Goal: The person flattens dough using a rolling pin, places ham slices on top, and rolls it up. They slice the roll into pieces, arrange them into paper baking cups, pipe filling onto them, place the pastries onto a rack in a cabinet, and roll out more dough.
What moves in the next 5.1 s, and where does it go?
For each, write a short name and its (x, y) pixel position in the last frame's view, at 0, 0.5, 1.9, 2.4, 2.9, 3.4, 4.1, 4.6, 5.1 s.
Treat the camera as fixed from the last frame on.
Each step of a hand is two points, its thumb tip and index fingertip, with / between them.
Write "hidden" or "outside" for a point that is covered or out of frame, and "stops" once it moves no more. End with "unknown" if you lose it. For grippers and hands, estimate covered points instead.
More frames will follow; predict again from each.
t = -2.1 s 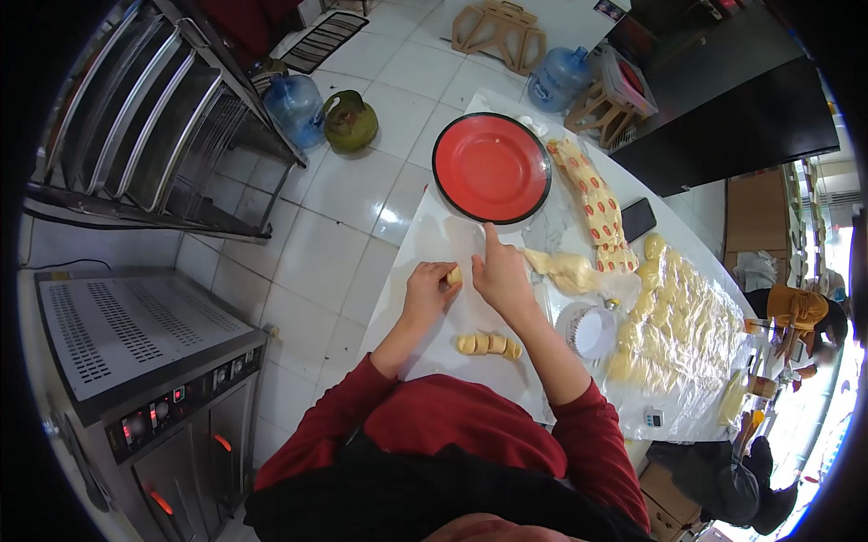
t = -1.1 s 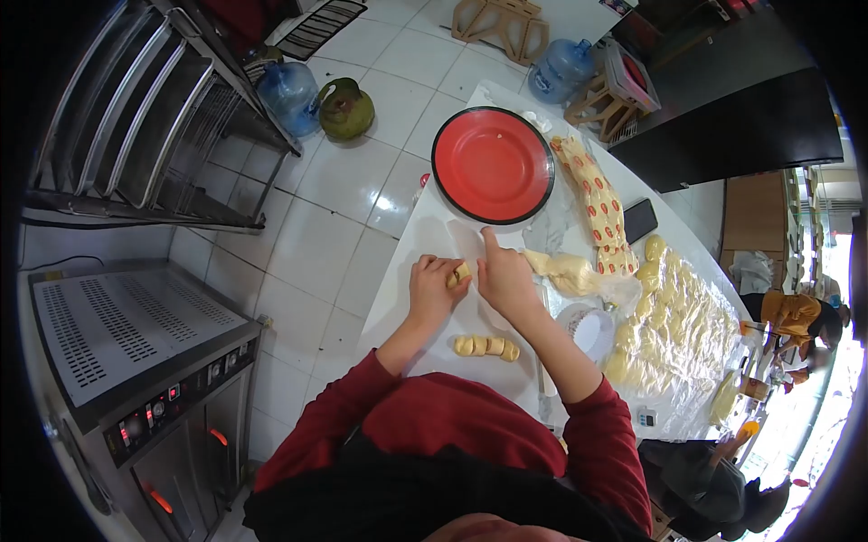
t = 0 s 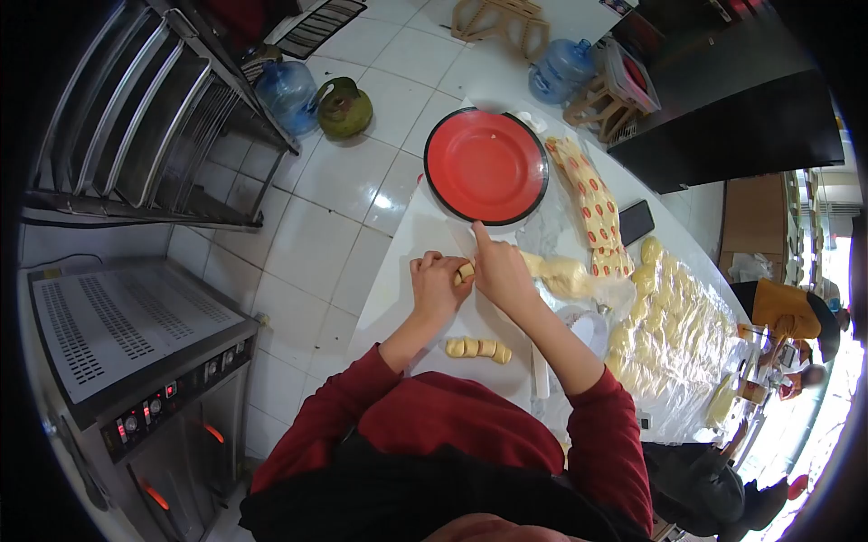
white plastic dough scraper: (477, 255) (536, 203) (547, 217) stops
white paper baking cup: hidden hidden (584, 340) (537, 367) (469, 342) (476, 371) (433, 371) (444, 369) (455, 383)
ham and dough roll slice: (502, 354) (502, 354) (502, 354) (502, 354) (502, 354) (498, 379) (416, 369) (427, 364) (446, 375)
ham and dough roll slice: (487, 348) (487, 348) (487, 348) (487, 348) (487, 348) (487, 348) (487, 348) (494, 371) (465, 363)
left hand: (473, 281)/(466, 263) (458, 284)/(455, 251) (448, 315)/(455, 298) (497, 351)/(505, 315) (442, 329)/(474, 306) (467, 348)/(491, 325) (410, 347)/(445, 347) (422, 343)/(448, 344) (445, 352)/(472, 355)
right hand: (477, 261)/(477, 228) (561, 189)/(579, 183) (581, 342)/(581, 338) (538, 394)/(542, 391) (521, 370)/(530, 351) (498, 396)/(504, 374) (501, 375)/(510, 347) (500, 384)/(499, 368) (480, 376)/(473, 365)

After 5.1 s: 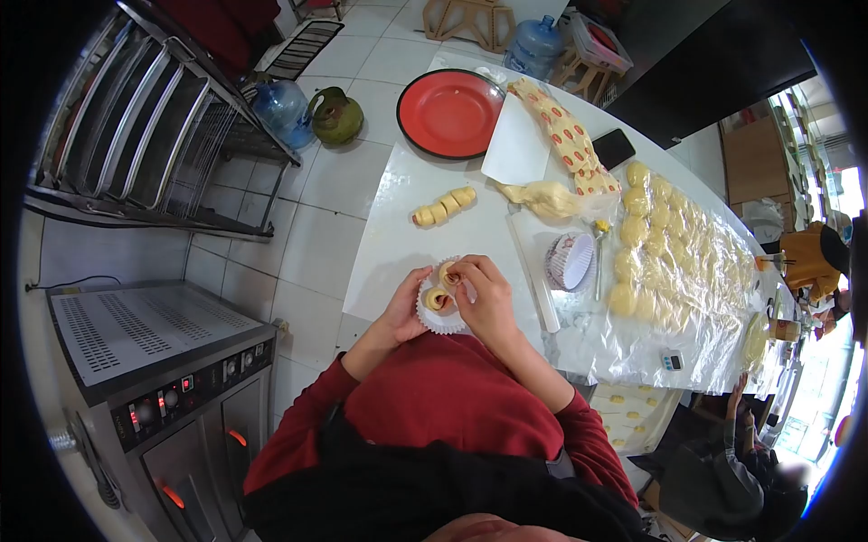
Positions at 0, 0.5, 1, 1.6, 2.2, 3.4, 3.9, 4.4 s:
white paper baking cup: (443, 301) (436, 299) (408, 285) (429, 290) (407, 301) (437, 293) (473, 282) (482, 267)
ham and dough roll slice: (437, 299) (427, 307) (397, 295) (418, 297) (391, 306) (425, 299) (454, 283) (470, 261)
ham and dough roll slice: (449, 274) (436, 288) (405, 276) (427, 279) (399, 288) (439, 280) (467, 269) (487, 258)
ham and dough roll slice: hidden hidden (464, 280) (441, 290) (412, 303) (442, 301) (469, 293) (477, 276)
ham and dough roll slice: (449, 281) (449, 281) (449, 281) (450, 280) (451, 280) (454, 285) (484, 278) hidden
left hand: (428, 267)/(457, 270) (426, 269)/(454, 276) (376, 261)/(410, 259) (415, 268)/(433, 270) (391, 280)/(407, 278) (432, 278)/(433, 267) (470, 264)/(467, 251) (560, 260)/(564, 235)
right hand: (466, 285)/(455, 269) (451, 293)/(447, 264) (476, 285)/(473, 258) (456, 299)/(448, 279) (458, 285)/(455, 246) (464, 295)/(457, 272) (503, 285)/(509, 271) (567, 263)/(562, 255)

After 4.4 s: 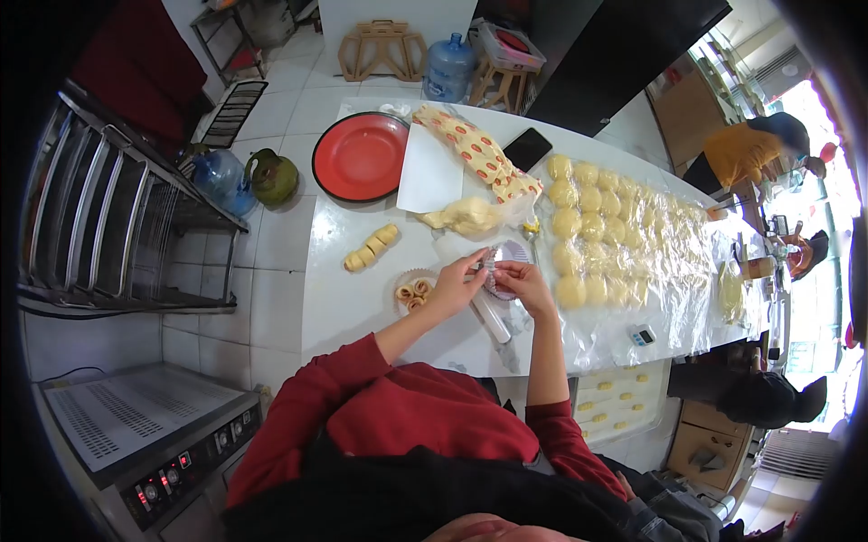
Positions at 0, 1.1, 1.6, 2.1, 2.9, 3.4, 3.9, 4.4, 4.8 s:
white paper baking cup: (510, 268) (390, 298) (327, 313) (342, 306) (306, 258) (325, 288) stops
ham and dough roll slice: (354, 262) (354, 262) (349, 253) (334, 314) (323, 292) (316, 278) (320, 283) (314, 291) (312, 287)
ham and dough roll slice: (366, 253) (366, 253) (366, 253) (366, 253) (364, 257) (341, 260) (335, 279) (326, 281) (323, 275)
left hand: (487, 273)/(486, 247) (365, 271)/(397, 250) (298, 306)/(319, 286) (311, 293)/(337, 282) (284, 234)/(285, 228) (324, 312)/(306, 289) (320, 289)/(313, 259) (319, 302)/(315, 288) (320, 296)/(312, 281)
right hand: (497, 273)/(493, 267) (417, 293)/(414, 280) (344, 262)/(337, 253) (334, 297)/(321, 272) (370, 268)/(354, 249) (344, 272)/(334, 258) (340, 289)/(335, 272) stops

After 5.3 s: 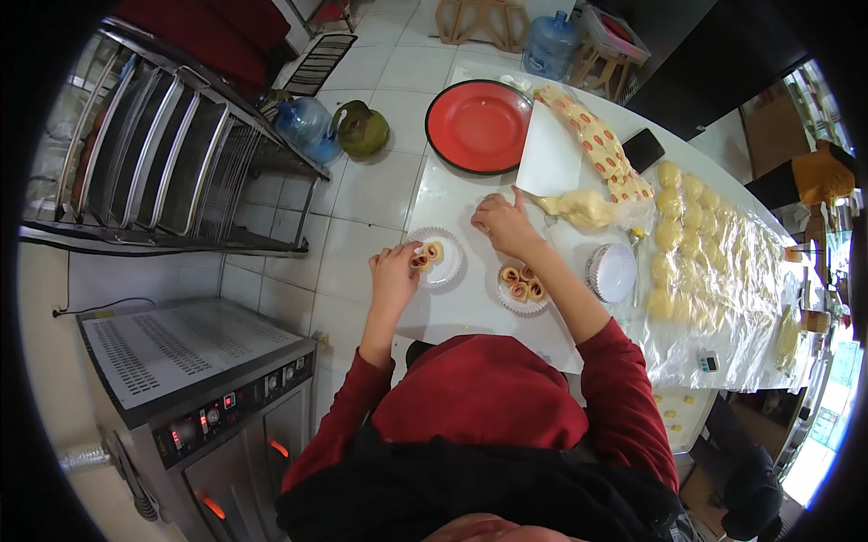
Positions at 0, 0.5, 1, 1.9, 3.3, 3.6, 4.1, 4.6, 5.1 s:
piping bag of yellow filling: (583, 209) (583, 209) (583, 209) (583, 209) (583, 209) (583, 209) (576, 207) (599, 239) (553, 296)
ham and dough roll slice: (483, 221) (453, 254) (434, 261) (439, 263) hidden hidden hidden hidden (439, 268)
ham and dough roll slice: (502, 212) (502, 212) (502, 212) (502, 212) (446, 248) stops
left hand: (418, 271)/(418, 247) (428, 275)/(431, 243) (423, 274)/(426, 243) (424, 273)/(420, 242) (441, 279)/(434, 242) (455, 268)/(447, 239) (451, 257)/(447, 245) (464, 263)/(452, 235) (561, 318)/(547, 272)
right hand: (494, 227)/(475, 214) (443, 268)/(442, 245) (435, 266)/(436, 248) (439, 268)/(443, 252) (456, 264)/(447, 228) (612, 227)/(608, 196) (595, 210)/(601, 197) (621, 251)/(625, 240) (588, 319)/(591, 285)

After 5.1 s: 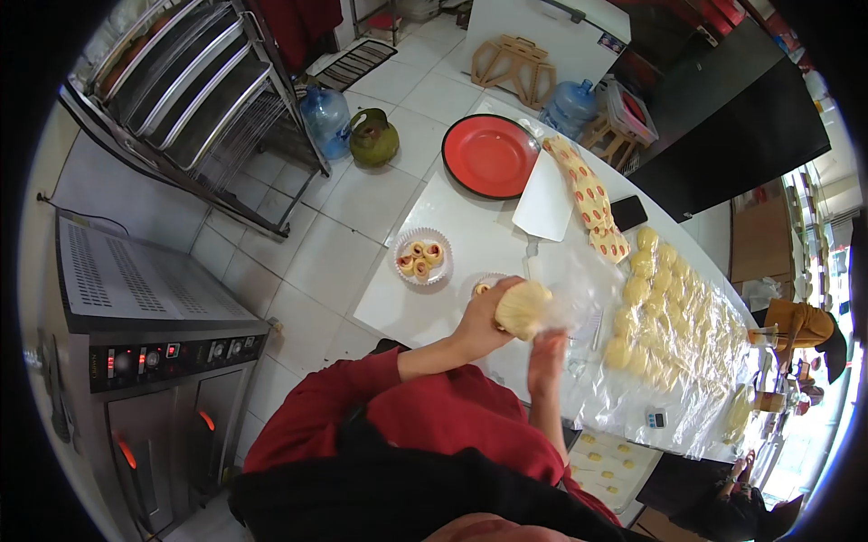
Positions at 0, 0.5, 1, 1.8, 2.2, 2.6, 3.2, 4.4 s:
piping bag of yellow filling: (523, 309) (541, 336) (524, 327) (517, 322) (518, 325) (516, 324) (527, 327) (535, 322)
left hand: (528, 329)/(524, 282) (540, 352)/(551, 306) (534, 326)/(533, 306) (525, 320)/(529, 308) (526, 320)/(530, 309) (526, 315)/(528, 308) (534, 316)/(540, 308) (536, 303)/(547, 309)
right hand: (553, 334)/(559, 310) (604, 322)/(574, 348) (564, 312)/(544, 339) (551, 311)/(534, 335) (548, 316)/(535, 340) (548, 316)/(533, 337) (573, 333)/(545, 342) (581, 313)/(556, 334)

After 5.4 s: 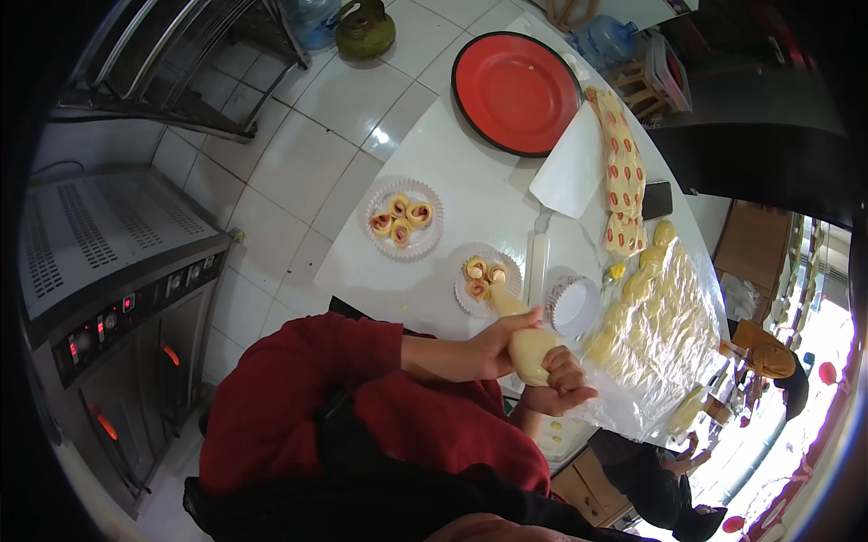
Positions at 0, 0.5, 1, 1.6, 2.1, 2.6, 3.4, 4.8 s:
piping bag of yellow filling: (532, 352) (515, 349) (515, 346) (523, 349) (522, 348) (527, 356) (455, 279) (441, 252)
left hand: (538, 307)/(534, 325) (517, 300)/(509, 326) (516, 299)/(512, 322) (523, 299)/(516, 327) (526, 302)/(519, 329) (527, 311)/(523, 332) (425, 218)/(430, 254) (428, 198)/(421, 231)
right hand: (598, 399)/(557, 391) (575, 377)/(541, 381) (576, 369)/(540, 376) (577, 383)/(541, 379) (570, 376)/(538, 378) (594, 385)/(556, 387) (536, 278)/(498, 302) (489, 244)/(468, 274)

